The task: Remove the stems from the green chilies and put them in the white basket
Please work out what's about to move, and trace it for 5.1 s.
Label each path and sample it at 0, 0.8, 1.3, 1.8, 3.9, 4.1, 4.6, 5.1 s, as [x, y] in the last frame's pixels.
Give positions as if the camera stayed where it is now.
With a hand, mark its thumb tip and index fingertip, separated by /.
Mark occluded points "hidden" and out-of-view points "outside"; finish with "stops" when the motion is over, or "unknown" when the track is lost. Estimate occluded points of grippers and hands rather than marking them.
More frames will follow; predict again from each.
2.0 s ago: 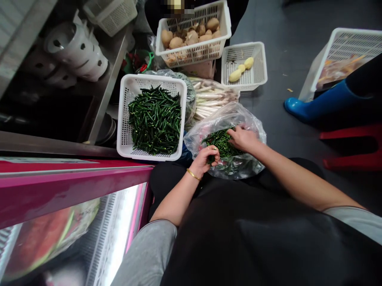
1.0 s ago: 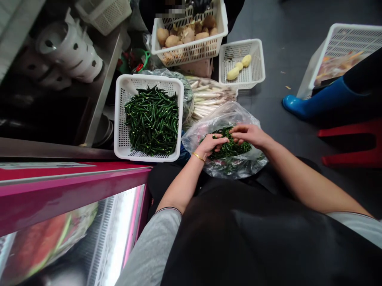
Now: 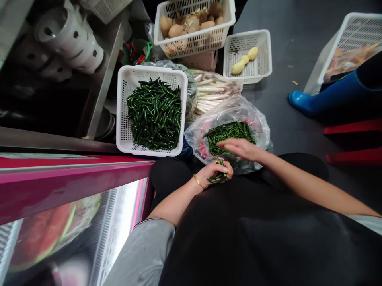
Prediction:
bunch of green chilies: [219, 172] [211, 175] [211, 143] [219, 146] [205, 129] [200, 127] [215, 129] [211, 126]
left hand: [228, 170]/[230, 173] [214, 161]/[220, 169] [222, 137]/[217, 139] [232, 149]/[225, 152] [213, 134]/[208, 131] [211, 127]/[205, 131] [223, 135]/[218, 132] [221, 131]/[220, 129]
right hand: [221, 147]/[214, 145] [227, 131]/[224, 127] [226, 130]/[227, 132] [224, 142]/[232, 150] [228, 146]/[231, 145] [216, 142]/[217, 139] [222, 128]/[223, 128] [227, 125]/[231, 126]

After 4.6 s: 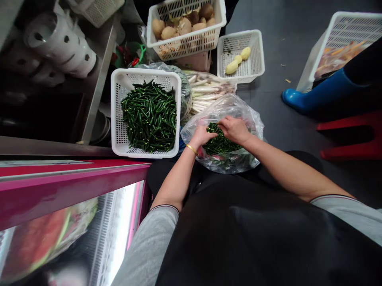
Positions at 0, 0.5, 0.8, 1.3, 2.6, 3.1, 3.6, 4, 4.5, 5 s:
bunch of green chilies: [210, 130] [205, 127] [211, 129] [208, 134] [208, 139] [190, 136] [203, 130] [208, 132] [195, 131] [212, 126]
left hand: [218, 136]/[213, 133] [216, 131]/[214, 130] [219, 134]/[215, 134] [219, 141]/[217, 137] [217, 148]/[213, 147] [202, 137]/[200, 139] [216, 135]/[212, 130] [221, 140]/[214, 136] [205, 135]/[202, 135] [226, 132]/[222, 132]
right hand: [217, 129]/[218, 128] [221, 125]/[225, 127] [217, 126]/[220, 126] [216, 132]/[223, 133] [212, 142]/[220, 144] [219, 141]/[216, 137] [229, 125]/[230, 124] [217, 125]/[217, 127] [213, 140]/[215, 139] [220, 124]/[222, 125]

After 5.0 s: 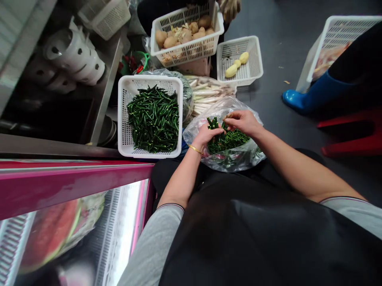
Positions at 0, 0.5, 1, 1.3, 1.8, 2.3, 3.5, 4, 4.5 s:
bunch of green chilies: [213, 125] [219, 132] [209, 128] [219, 125] [214, 131] [196, 140] [197, 128] hidden hidden
left hand: [227, 130]/[222, 130] [225, 142]/[225, 135] [216, 135]/[213, 132] [223, 131]/[222, 126] [221, 139]/[219, 134] [195, 149]/[195, 146] [206, 132]/[203, 132] [131, 93]/[124, 93] [215, 173]/[217, 166]
right hand: [221, 122]/[223, 123] [223, 132]/[229, 135] [233, 128]/[232, 126] [227, 128]/[227, 128] [224, 122]/[224, 133] [217, 143]/[215, 138] [224, 129]/[225, 130] [232, 137]/[231, 137] [230, 149]/[230, 148]

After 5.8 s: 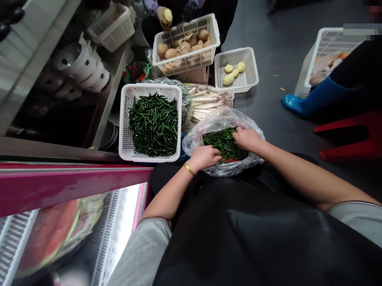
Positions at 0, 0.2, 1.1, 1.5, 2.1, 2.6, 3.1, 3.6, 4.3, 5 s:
bunch of green chilies: hidden hidden hidden hidden [221, 149] [231, 176] [226, 150] [206, 147] [210, 156] [208, 157]
left hand: [221, 161]/[220, 160] [225, 169]/[225, 172] [234, 173]/[233, 173] [227, 142]/[230, 145] [226, 142]/[227, 151] [236, 182]/[228, 183] [235, 149]/[232, 156] [220, 148]/[210, 149] [220, 160]/[217, 160] [219, 161]/[216, 161]
right hand: [235, 140]/[237, 138] [234, 139]/[237, 139] [250, 151]/[251, 151] [235, 142]/[237, 139] [233, 160]/[233, 161] [233, 166]/[235, 166] [231, 142]/[235, 146] [224, 164]/[224, 166] [225, 170]/[225, 171] [234, 170]/[235, 173]

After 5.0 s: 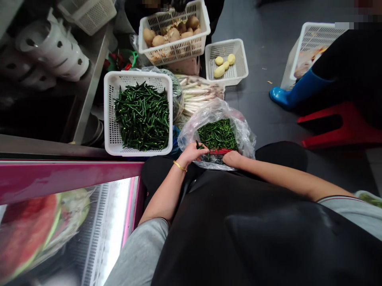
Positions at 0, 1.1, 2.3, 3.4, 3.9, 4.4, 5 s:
bunch of green chilies: [200, 147] [213, 133] [199, 134] [203, 132] [193, 136] [190, 139] [194, 130]
left hand: [211, 151]/[208, 151] [223, 136]/[219, 137] [203, 136]/[204, 134] [208, 136]/[205, 137] [203, 132]/[199, 136] [192, 144]/[189, 141] [202, 132]/[197, 133]
right hand: [226, 160]/[227, 163] [220, 132]/[221, 136] [209, 137]/[211, 138] [208, 133]/[210, 133] [208, 148]/[210, 147] [215, 144]/[215, 145] [217, 126]/[216, 127]

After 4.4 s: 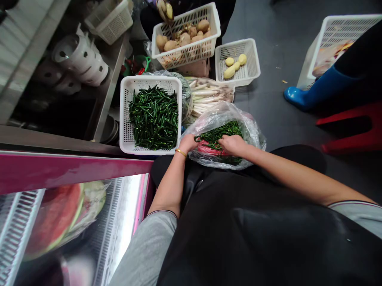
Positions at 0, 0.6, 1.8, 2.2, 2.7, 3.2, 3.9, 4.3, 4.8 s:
bunch of green chilies: [198, 139] [202, 131] [201, 129] [202, 140] [204, 135] [210, 139] [148, 105] hidden hidden
left hand: [200, 144]/[197, 142] [210, 132]/[205, 133] [214, 128]/[209, 131] [212, 138]/[209, 138] [216, 138]/[213, 138] [216, 144]/[213, 141] [150, 91]/[150, 98] [196, 122]/[196, 119] [204, 111]/[197, 102]
right hand: [223, 145]/[223, 146] [225, 127]/[224, 128] unknown

